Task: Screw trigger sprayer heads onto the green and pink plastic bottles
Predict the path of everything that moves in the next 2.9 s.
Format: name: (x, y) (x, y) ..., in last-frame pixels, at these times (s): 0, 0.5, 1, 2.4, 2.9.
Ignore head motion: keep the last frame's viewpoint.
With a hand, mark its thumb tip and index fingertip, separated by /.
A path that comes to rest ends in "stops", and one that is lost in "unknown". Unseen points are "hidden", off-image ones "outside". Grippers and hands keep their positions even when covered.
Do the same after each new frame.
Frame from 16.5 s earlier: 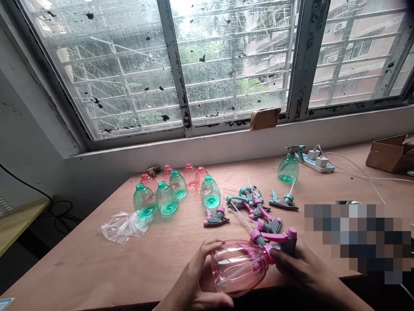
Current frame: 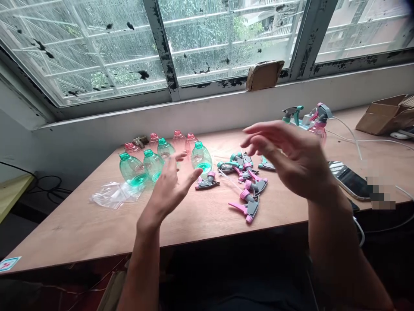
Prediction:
translucent green plastic bottle: (201, 158) (202, 157) (187, 166) (196, 204) (192, 206)
teal and grey trigger sprayer head: (238, 160) (236, 160) (242, 153) (253, 187) (234, 184)
left hand: (197, 168)/(191, 156) (209, 162)/(198, 149) (195, 179)/(177, 157) (170, 192)/(187, 188) (167, 191)/(185, 190)
right hand: (253, 147)/(243, 139) (236, 167)/(232, 155) (239, 159)/(237, 145) (253, 192)/(253, 194) (233, 196)/(231, 200)

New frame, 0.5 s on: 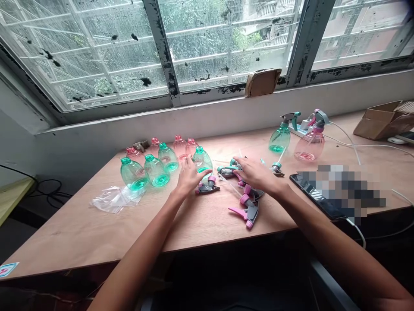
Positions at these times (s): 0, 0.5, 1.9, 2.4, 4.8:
translucent green plastic bottle: (202, 162) (188, 171) (197, 209) (193, 211) (186, 215)
teal and grey trigger sprayer head: (236, 164) (242, 158) (253, 191) (235, 189) (236, 206)
left hand: (209, 166)/(199, 153) (196, 183)/(179, 162) (172, 197)/(188, 193) (168, 196)/(186, 195) (172, 197)/(185, 197)
right hand: (236, 171)/(233, 160) (239, 163)/(237, 150) (253, 197)/(254, 199) (233, 201)/(231, 205) (235, 299)/(230, 298)

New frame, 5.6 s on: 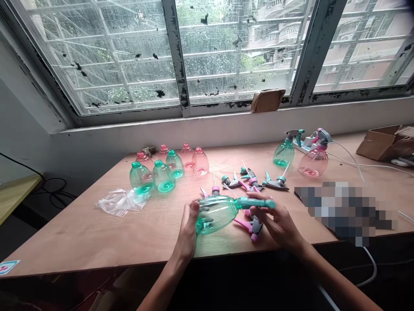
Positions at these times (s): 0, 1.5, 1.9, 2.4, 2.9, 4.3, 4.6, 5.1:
translucent green plastic bottle: (215, 213) (227, 221) (227, 221) (227, 221) (228, 220) (228, 220) (228, 221) (230, 225)
teal and grey trigger sprayer head: (255, 205) (271, 211) (273, 210) (272, 217) (273, 211) (278, 212) stops
left hand: (197, 201)/(208, 200) (216, 219)/(214, 201) (214, 219)/(214, 200) (216, 221)/(213, 200) (217, 224)/(211, 200) (217, 228)/(211, 200) (224, 236)/(211, 199) (228, 257)/(211, 201)
right hand: (253, 208)/(247, 204) (254, 219)/(255, 215) (259, 216)/(254, 213) (252, 219)/(252, 209) (253, 216)/(260, 230) (255, 215)/(261, 229) (254, 216)/(262, 233) (259, 215)/(258, 214)

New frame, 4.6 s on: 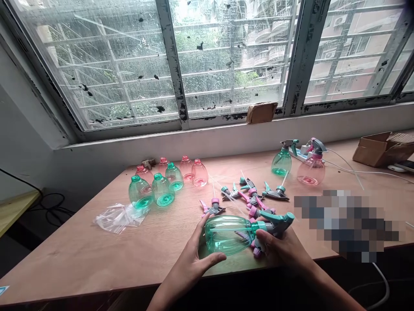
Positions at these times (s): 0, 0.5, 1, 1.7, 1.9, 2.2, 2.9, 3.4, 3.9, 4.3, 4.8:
left hand: (224, 253)/(210, 212) (229, 276)/(211, 214) (228, 274)/(211, 213) (213, 256)/(210, 213) (226, 269)/(214, 215) (223, 259)/(206, 209) (224, 268)/(206, 209) (212, 250)/(214, 215) (225, 271)/(216, 217) (215, 251)/(213, 218) (219, 254)/(205, 211)
right hand: (254, 230)/(264, 248) (259, 228)/(259, 227) (255, 234)/(254, 227) (258, 231)/(257, 228) (260, 227)/(260, 228) (260, 228)/(258, 227) (259, 229)/(257, 225) (260, 234)/(257, 228) (259, 225)/(260, 227) (259, 228)/(262, 230) (260, 231)/(258, 229)

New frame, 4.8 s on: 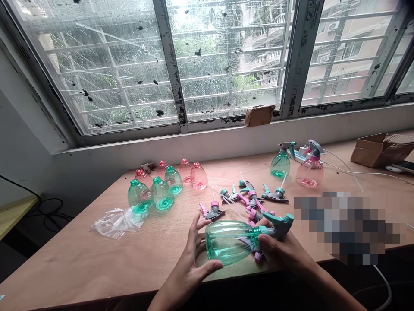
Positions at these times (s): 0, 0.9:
left hand: (219, 258)/(204, 215) (224, 266)/(208, 216)

